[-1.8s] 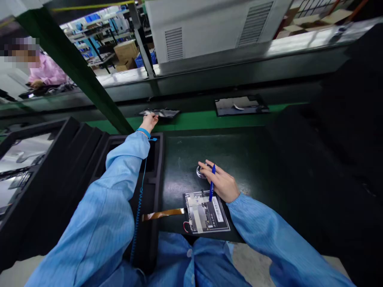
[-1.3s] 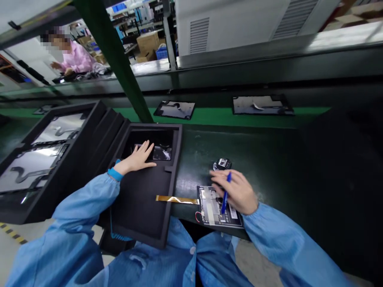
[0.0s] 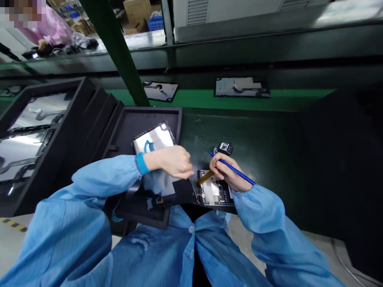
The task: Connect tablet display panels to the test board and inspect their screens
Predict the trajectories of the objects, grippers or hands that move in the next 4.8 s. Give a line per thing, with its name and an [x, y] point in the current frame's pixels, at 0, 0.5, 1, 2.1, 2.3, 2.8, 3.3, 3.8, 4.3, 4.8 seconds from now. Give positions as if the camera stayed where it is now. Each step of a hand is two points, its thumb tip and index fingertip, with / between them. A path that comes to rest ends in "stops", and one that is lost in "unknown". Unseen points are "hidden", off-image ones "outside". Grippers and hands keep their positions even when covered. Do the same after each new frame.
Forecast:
tablet display panel: [160, 159] [167, 169] [166, 168] [164, 163] [165, 162] [165, 162] [165, 163] stops
blue marker pen: [233, 168] [227, 172] [200, 178] [207, 187] [207, 190] [206, 192] [205, 194] [237, 199] [190, 197] [191, 199]
orange flex cable: [205, 178] [199, 179] [180, 173] [182, 180] [183, 182] [182, 182] [182, 187] [181, 171] stops
left hand: [191, 172]/[176, 171] [175, 159]/[182, 160] [160, 168]/[165, 172] [174, 176]/[165, 190] [178, 178]/[176, 188] [179, 179]/[179, 187] [181, 183]/[182, 191] [147, 189]/[147, 179] [158, 186]/[152, 179] [157, 186]/[152, 178]
right hand: [213, 161]/[213, 165] [206, 163]/[207, 167] [175, 172]/[180, 175] [181, 177]/[184, 183] [182, 181]/[183, 186] [181, 182]/[183, 187] [179, 186]/[181, 190] [223, 179]/[210, 166] [170, 186]/[179, 197] [175, 190]/[173, 191]

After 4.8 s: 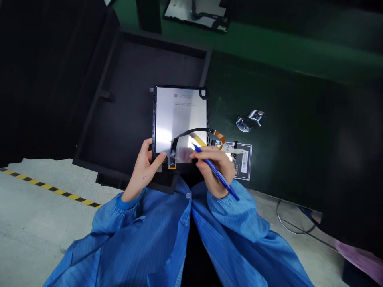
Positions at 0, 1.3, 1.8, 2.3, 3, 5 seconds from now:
tablet display panel: [181, 128] [157, 124] [164, 130] [185, 142] [192, 150] [212, 168]
blue marker pen: [215, 171] [253, 159] [251, 158] [250, 176] [321, 143] hidden
clear protective film: hidden [156, 121] [165, 128] [185, 142] [192, 149] [208, 199]
left hand: [169, 152]/[160, 142] [134, 136]/[140, 127] [131, 138]/[142, 134] [153, 148]/[160, 149] [158, 153]/[168, 148] [161, 176]/[173, 171]
right hand: [196, 160]/[190, 160] [243, 148]/[236, 145] [243, 147]/[237, 146] [223, 162]/[229, 156] [289, 119]/[305, 94] [287, 252]/[278, 249]

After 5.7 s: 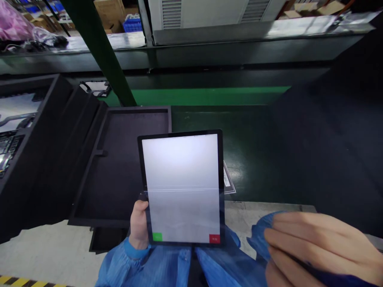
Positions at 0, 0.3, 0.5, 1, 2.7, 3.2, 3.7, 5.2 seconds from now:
tablet display panel: [183, 188] [190, 184] [192, 184] [191, 193] [191, 200] hidden hidden [193, 187]
blue marker pen: [335, 277] [236, 170] [239, 134] [219, 143] [217, 136] [227, 138] [242, 144] [254, 152]
clear protective film: [200, 223] [195, 189] [180, 187] [136, 167] [138, 163] [129, 166] [123, 168] [145, 127]
left hand: [150, 202]/[161, 202] [164, 195]/[168, 196] [164, 193]/[164, 196] [156, 186]/[152, 192] [150, 188]/[147, 184] unknown
right hand: [269, 254]/[273, 266] [186, 176]/[196, 176] [195, 133]/[202, 129] [205, 144]/[201, 104] [201, 127]/[194, 119] [214, 130]/[205, 113] [232, 138]/[220, 108] [237, 148]/[239, 108]

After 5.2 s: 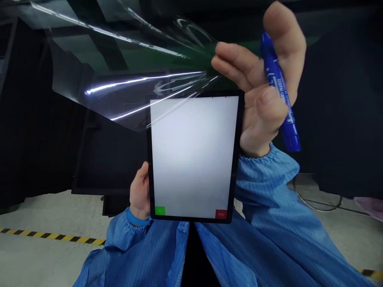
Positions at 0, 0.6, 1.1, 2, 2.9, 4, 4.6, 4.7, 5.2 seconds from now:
tablet display panel: [193, 156] [191, 158] [193, 161] [180, 152] [156, 148] [171, 176] [158, 148] [157, 149] [160, 148]
blue marker pen: [280, 92] [301, 93] [288, 101] [197, 161] [231, 144] [220, 115] [214, 109] [218, 109] [205, 124]
clear protective film: [126, 68] [109, 59] [122, 86] [180, 149] [156, 146] hidden hidden hidden hidden
orange flex cable: hidden hidden hidden hidden [195, 152] hidden [200, 134] [202, 137] [189, 135]
left hand: [147, 159]/[167, 150] [147, 166]/[160, 166] [149, 158]/[167, 148] [146, 152]/[163, 142] [118, 152]/[135, 147] unknown
right hand: [256, 86]/[268, 17] [277, 100]/[292, 6] [262, 78]/[239, 54] [179, 154]/[173, 156] [219, 138]/[214, 137] [187, 127]/[182, 109] [193, 116]/[205, 108] [195, 117]/[207, 108] [183, 136]/[195, 123]

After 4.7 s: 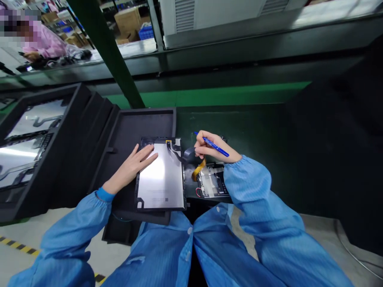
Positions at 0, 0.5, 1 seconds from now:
blue marker pen: [212, 145] [201, 157] [199, 160]
orange flex cable: [199, 167] [188, 164] [185, 167]
left hand: [142, 161]/[157, 155] [178, 167]/[182, 169] [180, 170]/[176, 174]
right hand: [192, 151]/[204, 143] [181, 167]/[193, 155] [180, 173]/[190, 159]

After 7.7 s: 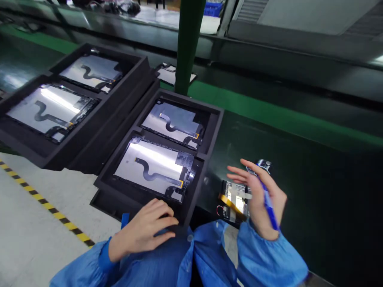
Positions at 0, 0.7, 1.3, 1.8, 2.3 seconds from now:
blue marker pen: [266, 201] [202, 170] [202, 172] [220, 116] [215, 118]
left hand: [171, 225]/[176, 222] [161, 178]/[162, 163] stops
right hand: [247, 172]/[240, 159] [177, 169]/[187, 175] [179, 170]/[188, 177] [199, 118]/[206, 124] [198, 123]/[204, 127]

